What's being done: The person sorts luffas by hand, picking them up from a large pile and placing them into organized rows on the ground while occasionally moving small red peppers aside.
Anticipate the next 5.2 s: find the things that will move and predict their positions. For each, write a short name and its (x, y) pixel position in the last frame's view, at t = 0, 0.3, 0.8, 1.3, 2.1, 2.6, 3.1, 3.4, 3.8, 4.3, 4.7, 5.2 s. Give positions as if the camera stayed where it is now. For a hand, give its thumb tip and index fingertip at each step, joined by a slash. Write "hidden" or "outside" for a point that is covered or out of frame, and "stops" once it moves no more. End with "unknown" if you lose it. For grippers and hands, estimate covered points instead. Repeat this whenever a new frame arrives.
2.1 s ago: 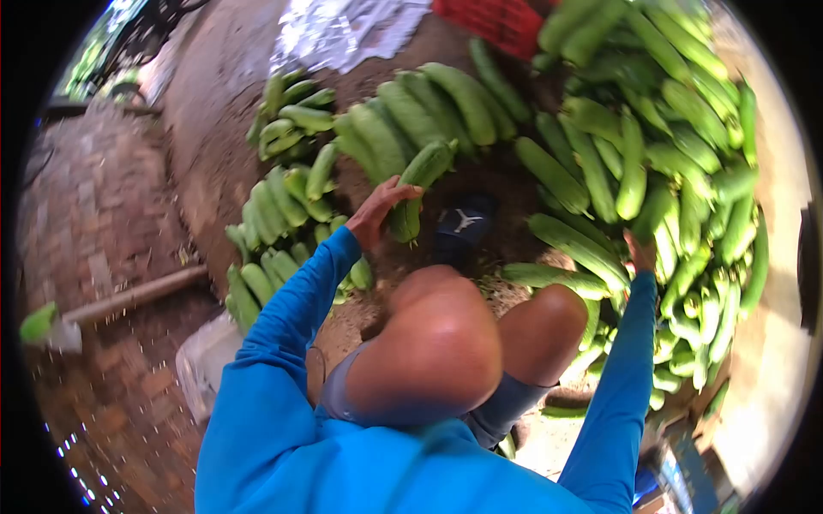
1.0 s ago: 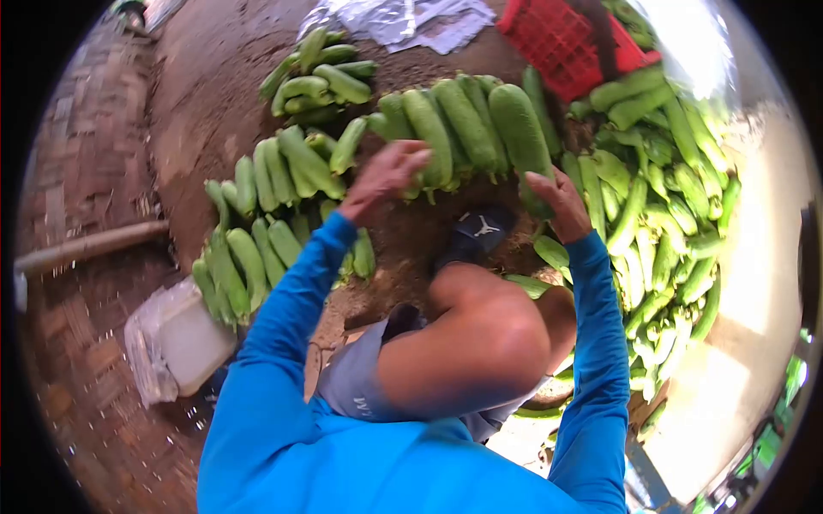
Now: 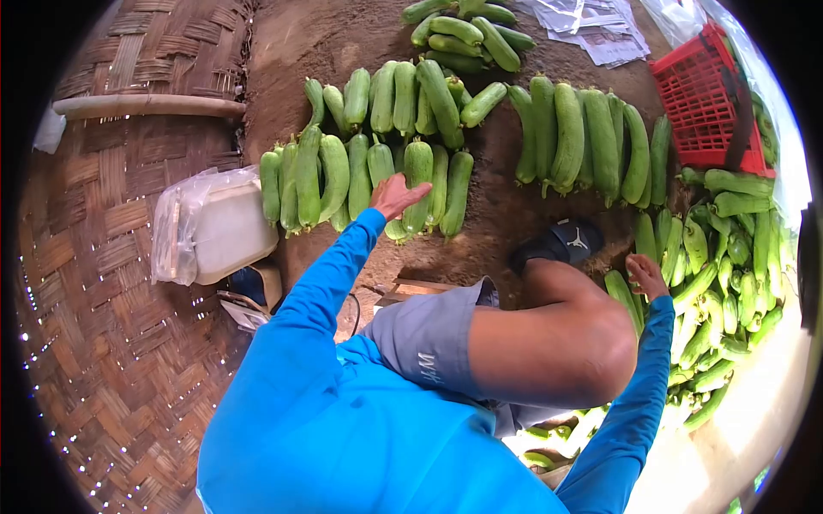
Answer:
long dark green luffa: (622, 299) (622, 299) (622, 312) (650, 364) (423, 448) (415, 426) (403, 407) (401, 416) (401, 416) (401, 416) (401, 416) hidden
long green luffa: hidden hidden hidden hidden (622, 351) (622, 351) (622, 351) (625, 341) (634, 365) (598, 457) (481, 468) (417, 430)
left hand: (430, 183)/(406, 193) (426, 191)/(404, 191) (543, 220)/(539, 218) (623, 276)/(613, 279) (623, 288)/(626, 278) (600, 299)/(600, 286) (598, 310)/(600, 296) (599, 304)/(601, 288) (618, 325)/(613, 320) (608, 419)/(607, 422) (604, 345)/(599, 340) (610, 433)/(609, 421)
right hand: (628, 259)/(627, 255) (634, 298)/(637, 291) (619, 325)/(643, 311) (655, 379)/(654, 369) (431, 458)/(426, 449) (423, 434)/(416, 423) (408, 415)/(397, 404) (412, 437)/(399, 417) (416, 442)/(404, 447) (611, 434)/(610, 420) (480, 462)/(481, 453) (423, 433)/(402, 426)

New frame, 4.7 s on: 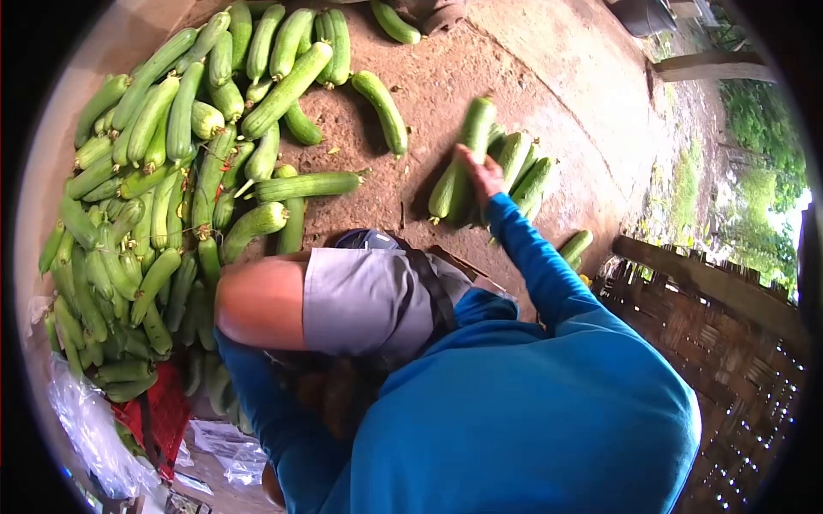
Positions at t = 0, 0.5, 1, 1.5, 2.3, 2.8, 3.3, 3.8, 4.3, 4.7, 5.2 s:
long green luffa: (471, 149) (522, 186) (526, 173) (526, 173) (526, 173) (526, 173) (526, 173) (526, 173) hidden hidden hidden
slender light green luffa: (309, 186) (309, 186) (297, 190) (370, 167) (474, 177) (470, 169) (469, 164) (469, 164) hidden hidden hidden
long pale green luffa: (287, 90) (287, 90) (287, 90) (296, 88) (463, 130) (446, 152) (445, 151) (445, 151) hidden hidden hidden
long ribbed green luffa: (449, 184) (449, 184) (449, 184) (449, 184) (449, 184) (449, 184) (348, 118) (312, 133) (121, 300) (217, 481) (266, 441)
curved green luffa: (383, 111) (383, 111) (383, 111) (383, 111) (383, 111) (383, 111) (379, 104) (368, 114) (138, 263) (200, 448) (255, 419)
left hand: (246, 269)/(252, 270) (224, 184)/(229, 192) (251, 158)/(248, 145) (276, 123)/(260, 102) (464, 132)/(442, 138) (439, 162)/(431, 152) (355, 98)/(344, 112) (300, 113)/(309, 118) (104, 311)/(105, 278) (222, 494)/(204, 483) (261, 453)/(266, 445)
right hand: (469, 148)/(460, 144) (518, 178)/(534, 198) (319, 192)/(320, 157) (370, 167)/(369, 156) (476, 164)/(478, 170) (470, 152)/(468, 156) (373, 111)/(394, 90) (361, 109)/(360, 118) (122, 272)/(135, 270) (207, 463)/(209, 455) (261, 433)/(263, 416)

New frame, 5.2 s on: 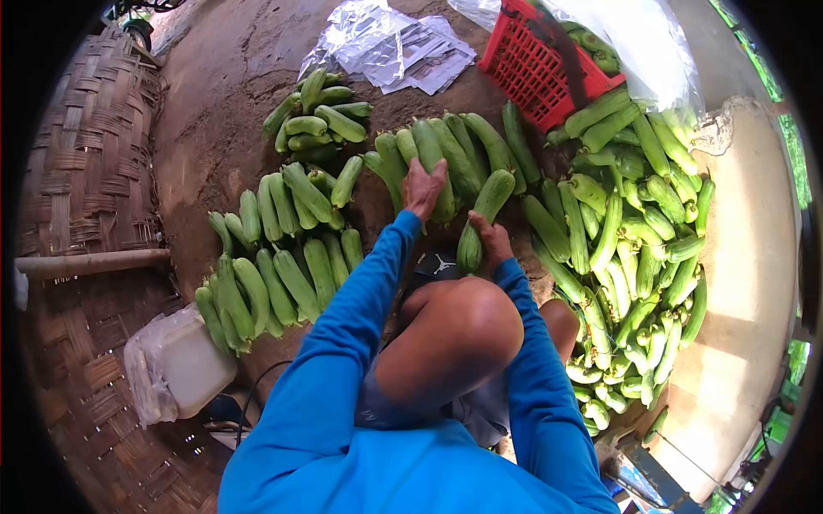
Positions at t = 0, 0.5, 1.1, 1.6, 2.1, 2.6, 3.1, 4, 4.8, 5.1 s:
long ribbed green luffa: (433, 167) (408, 169) (408, 169) (408, 169) hidden hidden hidden hidden hidden hidden
curved green luffa: (484, 218) (416, 201) (264, 266) (271, 267) hidden hidden hidden hidden hidden hidden
smooth green luffa: (545, 227) (545, 227) (545, 227) (545, 227) (545, 227) (544, 226) (519, 290) (531, 312) (519, 281) (481, 245)
long green luffa: hidden hidden hidden hidden (558, 210) (558, 210) (554, 225) (540, 235) (479, 154) (482, 155)
left hand: (443, 160)/(430, 161) (420, 194)/(425, 192) (273, 260)/(255, 264) (285, 255)/(279, 259) (519, 238)/(505, 230) (562, 214)/(566, 203) (548, 212)/(569, 200) (527, 239)/(533, 214) (497, 170)/(476, 187) (482, 237)/(480, 250)
right hand: (472, 211)/(468, 217) (413, 219)/(419, 212) (433, 187)/(443, 165) (441, 209)/(457, 184) (542, 277)/(547, 273) (552, 248)/(569, 233) (534, 302)/(533, 298) (537, 324)/(525, 319) (526, 293)/(516, 293) (482, 269)/(488, 259)

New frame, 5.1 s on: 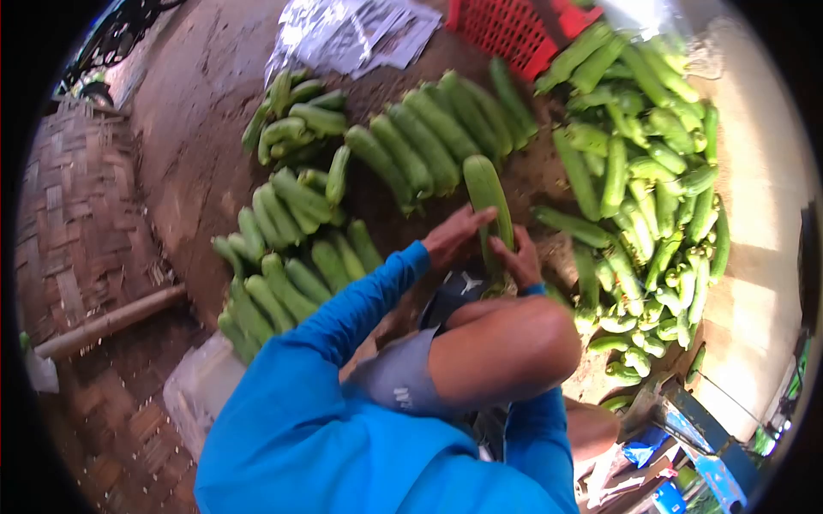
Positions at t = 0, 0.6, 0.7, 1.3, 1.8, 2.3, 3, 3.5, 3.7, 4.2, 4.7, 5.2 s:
smooth green luffa: (489, 212) (324, 283) (312, 291) hidden hidden hidden hidden hidden hidden hidden hidden hidden
pale ribbed luffa: (615, 176) (615, 176) (615, 176) (615, 176) (612, 171) (613, 219) (644, 330) (631, 402) (614, 411) (600, 379) (613, 384) (629, 311)
tapered green luffa: (586, 141) (586, 141) (586, 141) (586, 141) (586, 141) (611, 157) (659, 321) (617, 424) (612, 435) (538, 440) (548, 445) hidden
left hand: (487, 206)/(489, 218) (329, 277)/(322, 291) (321, 281)/(316, 299) (440, 241)/(422, 245) (594, 156)/(595, 142) (589, 164)/(598, 134) (643, 327)/(640, 313) (628, 419)/(633, 393) (599, 433)/(609, 415) (599, 386)/(592, 385) (610, 395)/(611, 387) (629, 335)/(616, 326)
right hand: (495, 237)/(500, 225) (501, 261)/(499, 261) (505, 270)/(503, 270) (550, 254)/(543, 255) (610, 192)/(629, 192) (613, 249)/(619, 234) (656, 352)/(651, 322) (631, 417)/(633, 399) (620, 422)/(610, 406) (541, 429)/(537, 429) (573, 414)/(572, 414) (618, 330)/(627, 315)

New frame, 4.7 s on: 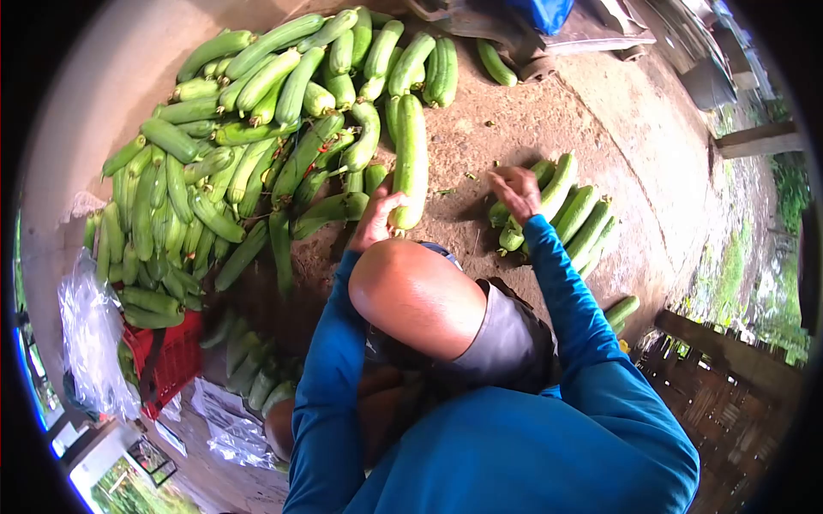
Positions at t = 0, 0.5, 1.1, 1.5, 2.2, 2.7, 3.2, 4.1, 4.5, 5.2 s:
pale ribbed luffa: (410, 162) (294, 213) (225, 342) (221, 346) hidden hidden hidden hidden hidden hidden
long straight green luffa: (242, 256) (242, 256) (242, 256) (242, 256) (244, 268) (250, 288) (263, 244) (503, 155) (497, 162) (497, 162)
blemished green luffa: hidden hidden (298, 164) (298, 164) (298, 164) (294, 170) (366, 174) (519, 174) stops
left hand: (410, 194)/(412, 170) (299, 247)/(311, 241) (211, 345)/(219, 337) (217, 310)/(210, 311) (245, 289)/(229, 275) (245, 303)/(258, 293) (258, 260)/(265, 241) (493, 173)/(496, 160) (463, 185)/(466, 179) (407, 186)/(409, 183)
right hand: (488, 179)/(496, 166) (317, 231)/(303, 211) (272, 253)/(282, 248) (287, 238)/(299, 231) (296, 178)/(289, 164) (315, 163)/(290, 143) (392, 195)/(399, 156) (516, 163)/(528, 195) (554, 150)/(552, 169) (446, 65)/(463, 63)

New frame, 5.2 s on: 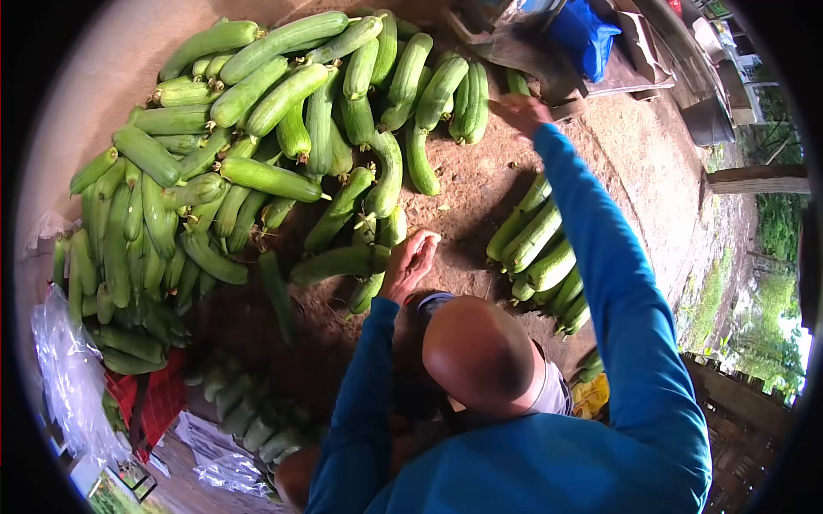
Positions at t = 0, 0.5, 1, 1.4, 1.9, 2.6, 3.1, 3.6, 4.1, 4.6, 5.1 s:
large thick ribbed luffa: (471, 102) (473, 103) (478, 131) (350, 169) (261, 250) (203, 352) outside (338, 484) (306, 477) (327, 463) (325, 448)
slightly curved dark green luffa: (517, 82) (517, 82) (517, 82) (517, 82) (521, 90) (500, 110) (379, 167) (171, 297) (232, 438) (252, 445) (262, 448)
left hand: (434, 240)/(435, 236) (374, 239)/(381, 241) (367, 254)/(374, 252) (364, 174)/(379, 181) (245, 252)/(262, 240) (165, 354)/(192, 322) outside (329, 502)/(324, 483) (297, 497)/(298, 472) (318, 480)/(329, 460) (316, 461)/(334, 450)
right hand: (489, 103)/(502, 100) (475, 108)/(497, 115) (502, 135)/(481, 141) (386, 211)/(384, 173) (516, 99)/(529, 84) (503, 98)/(506, 111) (394, 150)/(383, 154) (172, 291)/(183, 273) (238, 437)/(240, 409) (263, 439)/(260, 416) (276, 441)/(272, 417)

